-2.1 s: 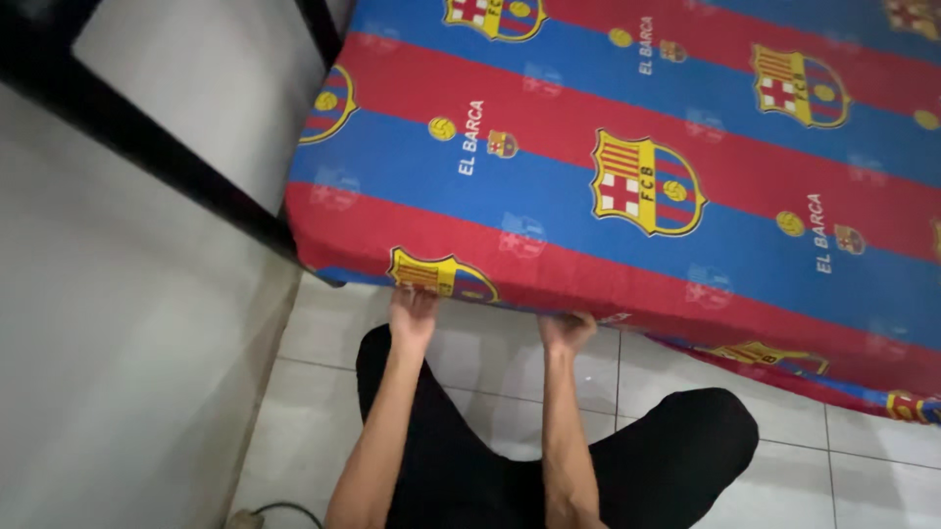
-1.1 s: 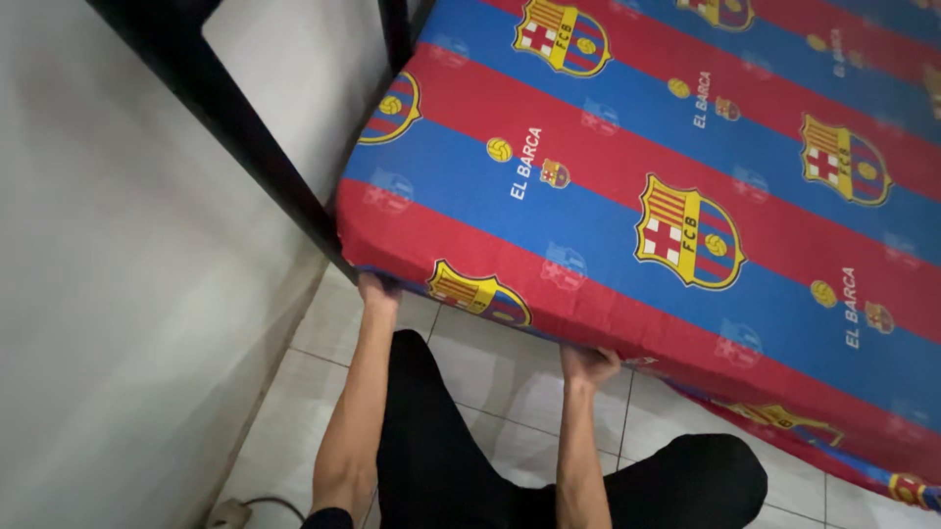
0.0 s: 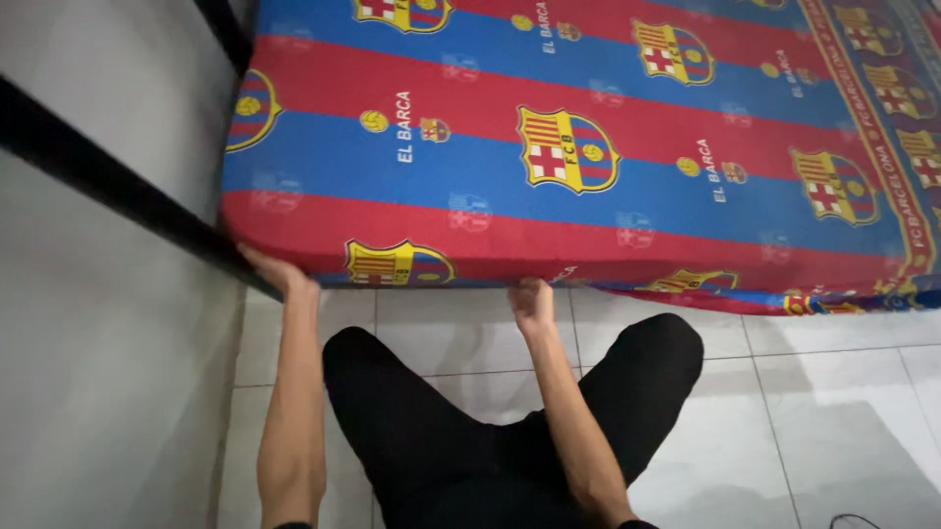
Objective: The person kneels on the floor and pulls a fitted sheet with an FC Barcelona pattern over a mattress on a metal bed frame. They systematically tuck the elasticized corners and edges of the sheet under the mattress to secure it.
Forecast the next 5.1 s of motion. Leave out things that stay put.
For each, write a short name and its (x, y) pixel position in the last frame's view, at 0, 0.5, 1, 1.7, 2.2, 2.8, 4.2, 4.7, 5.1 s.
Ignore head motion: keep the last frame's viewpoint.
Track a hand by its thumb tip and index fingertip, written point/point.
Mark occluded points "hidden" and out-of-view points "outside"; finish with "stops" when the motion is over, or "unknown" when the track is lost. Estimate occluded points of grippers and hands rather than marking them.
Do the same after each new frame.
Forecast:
red and blue FC Barcelona fitted sheet: (595, 150) (592, 149) (586, 163) (537, 92) (598, 141) (668, 138) (644, 169) (666, 156) (685, 132)
left hand: (242, 249)/(251, 239) (258, 271)/(275, 258) (246, 264)/(254, 261) (280, 251)/(281, 243) (250, 252)/(258, 247) (590, 246)/(582, 208) (644, 289)/(651, 276) (673, 321)/(679, 294) (677, 307)/(677, 305)
right hand: (524, 277)/(525, 274) (531, 277)/(537, 270) (532, 276)/(541, 262) (302, 260)/(279, 220) (405, 264)/(380, 228) (710, 272)/(712, 234) (680, 299)/(681, 287) (707, 309)/(698, 298) (752, 309)/(748, 295)

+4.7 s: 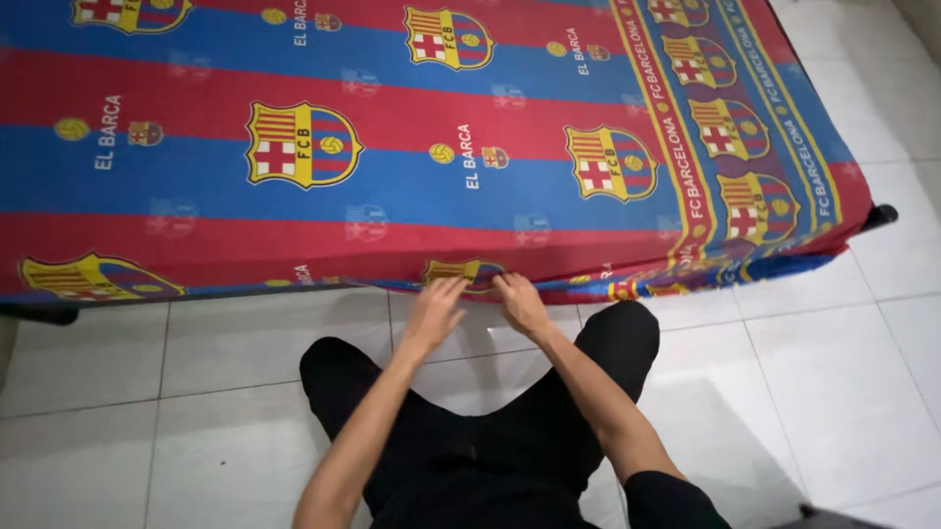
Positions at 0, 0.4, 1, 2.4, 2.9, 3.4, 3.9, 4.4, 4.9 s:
red and blue FC Barcelona fitted sheet: (434, 147) (458, 122) (462, 138) (464, 155) (456, 154) (447, 141) (454, 150) (455, 151) (452, 143)
left hand: (460, 311)/(462, 284) (491, 297)/(493, 294) (533, 282)/(535, 271) (509, 293)/(513, 287) (460, 301)/(466, 295) (459, 291)/(469, 269) (458, 304)/(466, 270) (456, 306)/(467, 274) (461, 294)/(470, 265)
right hand: (505, 296)/(497, 287) (540, 293)/(534, 280) (559, 278)/(557, 275) (544, 283)/(540, 280) (504, 299)/(498, 286) (504, 287)/(494, 283) (495, 285)/(487, 276) stops

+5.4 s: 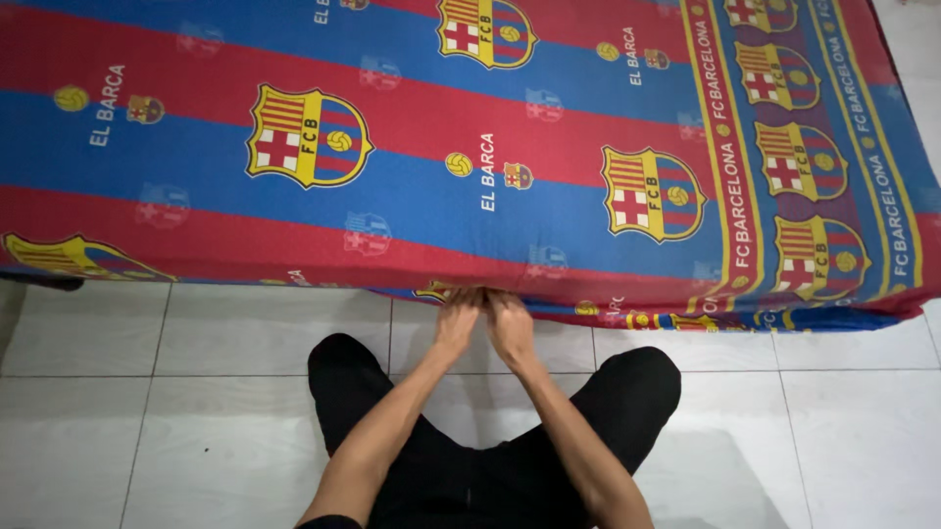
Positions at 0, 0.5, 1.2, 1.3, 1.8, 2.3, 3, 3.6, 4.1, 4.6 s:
red and blue FC Barcelona fitted sheet: (478, 153) (471, 148) (445, 133) (445, 134) (469, 156) (480, 171) (477, 168) (463, 153) (470, 143) (454, 148)
left hand: (465, 318)/(477, 290) (461, 314)/(467, 286) (470, 287)/(475, 277) (455, 279)/(463, 273) (427, 275)/(448, 262) (433, 271)/(446, 268) (421, 277)/(437, 264) (419, 282)/(436, 263) (396, 273)/(415, 255) (392, 276)/(415, 257)
right hand: (494, 310)/(489, 294) (484, 306)/(484, 289) (474, 302)/(476, 286) (473, 297)/(476, 285) (476, 302)/(475, 291) (504, 291)/(497, 270) (508, 300)/(501, 285) (512, 294)/(510, 282) (512, 295)/(512, 283) (499, 269)/(488, 259)

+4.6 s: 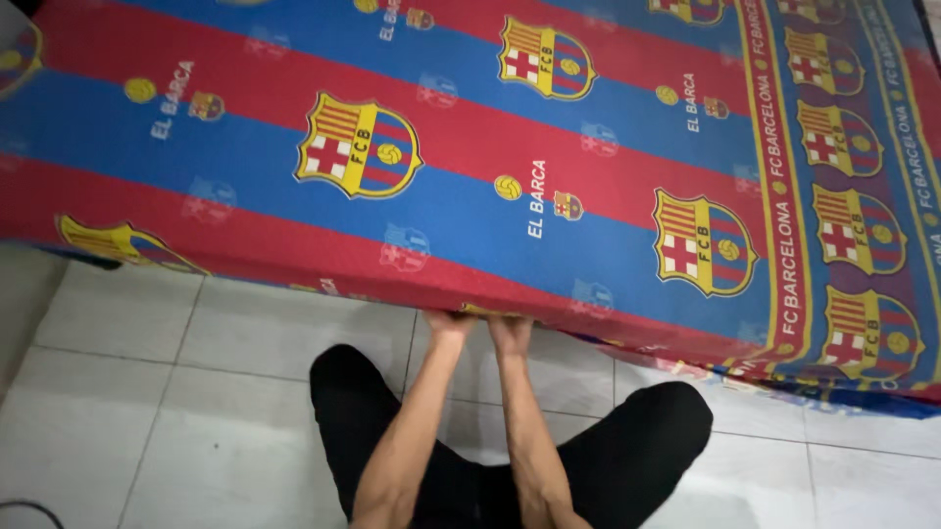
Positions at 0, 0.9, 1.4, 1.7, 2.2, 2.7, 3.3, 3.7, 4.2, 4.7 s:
red and blue FC Barcelona fitted sheet: (500, 169) (494, 167) (497, 159) (483, 156) (486, 154) (494, 174) (499, 179) (511, 172) (512, 184) (503, 172)
left hand: (422, 286)/(446, 270) (363, 275)/(382, 256) (343, 270)/(356, 252) (315, 270)/(343, 246) (291, 288)/(313, 269) (265, 265)/(298, 263) (252, 240)/(212, 264) (348, 286)/(367, 270) (500, 321)/(504, 306) (484, 295)/(503, 295)
right hand: (528, 294)/(518, 282) (536, 295)/(525, 286) (536, 296)/(523, 282) (529, 291)/(517, 276) (530, 288)/(517, 274) (539, 313)/(530, 297) (611, 292)/(610, 289) (587, 322)/(581, 319) (610, 325)/(614, 321) (598, 324)/(579, 319)

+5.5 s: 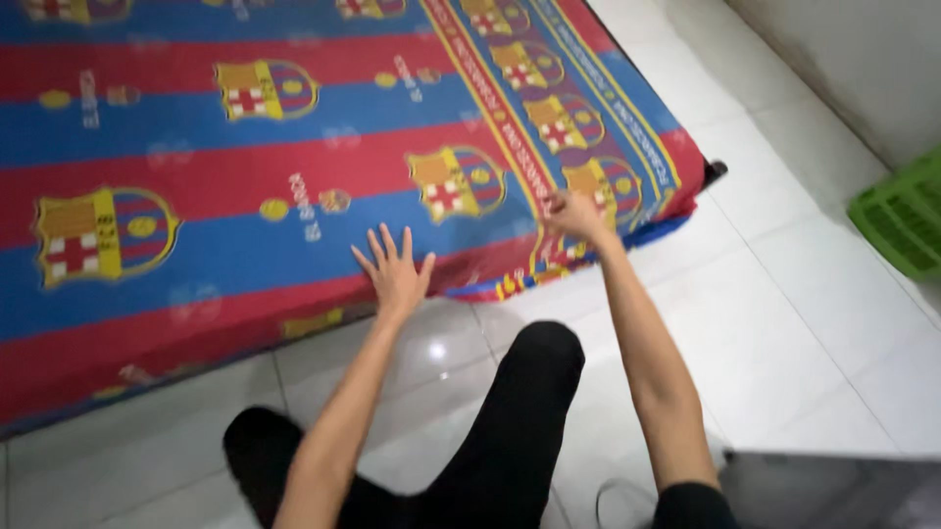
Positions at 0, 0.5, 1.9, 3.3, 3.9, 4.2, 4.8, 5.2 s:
red and blue FC Barcelona fitted sheet: (316, 176) (316, 176) (316, 176) (490, 151) (482, 167) (476, 166) (444, 185) (429, 189)
left hand: (435, 256)/(405, 225) (465, 190)/(440, 162) (551, 244)/(541, 197) (644, 244)/(643, 220) (643, 246)/(660, 222) (626, 263)/(626, 244) (607, 263)/(603, 254) (559, 259)/(534, 264)
right hand: (540, 219)/(545, 199) (515, 183)/(517, 147) (645, 208)/(635, 172) (659, 194)/(656, 205) (653, 230)/(644, 237) (661, 226)/(647, 244) (642, 229)/(631, 244) (636, 226)/(636, 237)

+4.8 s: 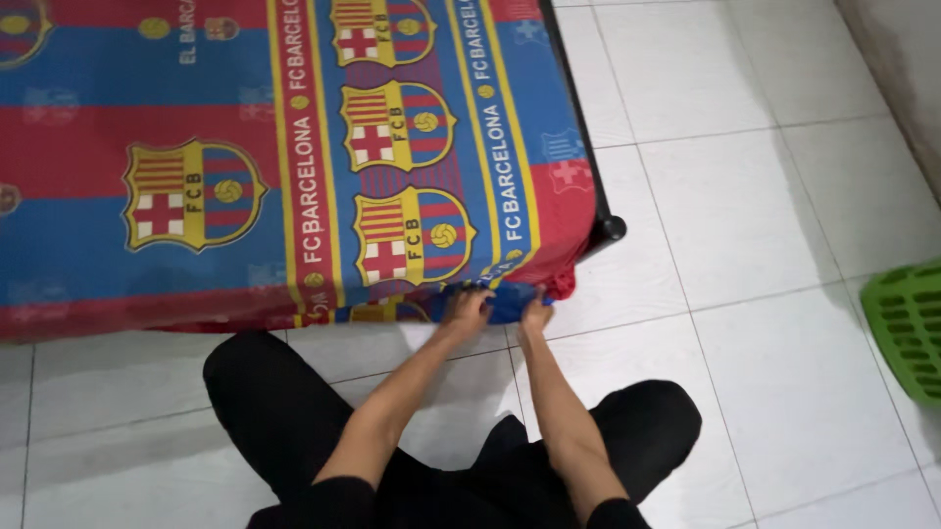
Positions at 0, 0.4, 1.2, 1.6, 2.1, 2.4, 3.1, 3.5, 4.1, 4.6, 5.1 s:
red and blue FC Barcelona fitted sheet: (287, 165) (258, 166) (213, 156) (152, 157) (124, 169) (140, 145) (166, 162) (172, 167) (147, 130) (151, 154) (157, 168)
left hand: (489, 304)/(490, 290) (401, 290)/(381, 284) (380, 280)/(367, 269) (334, 306)/(322, 296) (298, 329)/(305, 295) (314, 329)/(319, 295) (336, 312)/(342, 305) (341, 310)/(345, 304) (286, 279)/(305, 266) (288, 276)/(309, 264) (277, 278)/(302, 259)
right hand: (548, 274)/(539, 285) (554, 264)/(557, 275) (413, 281)/(409, 275) (418, 269)/(439, 257) (343, 328)/(352, 299) (362, 322)/(370, 296) (396, 279)/(396, 282) (355, 284)/(351, 265) (360, 274)/(355, 253) (359, 276)/(356, 257) (364, 288)/(357, 269)

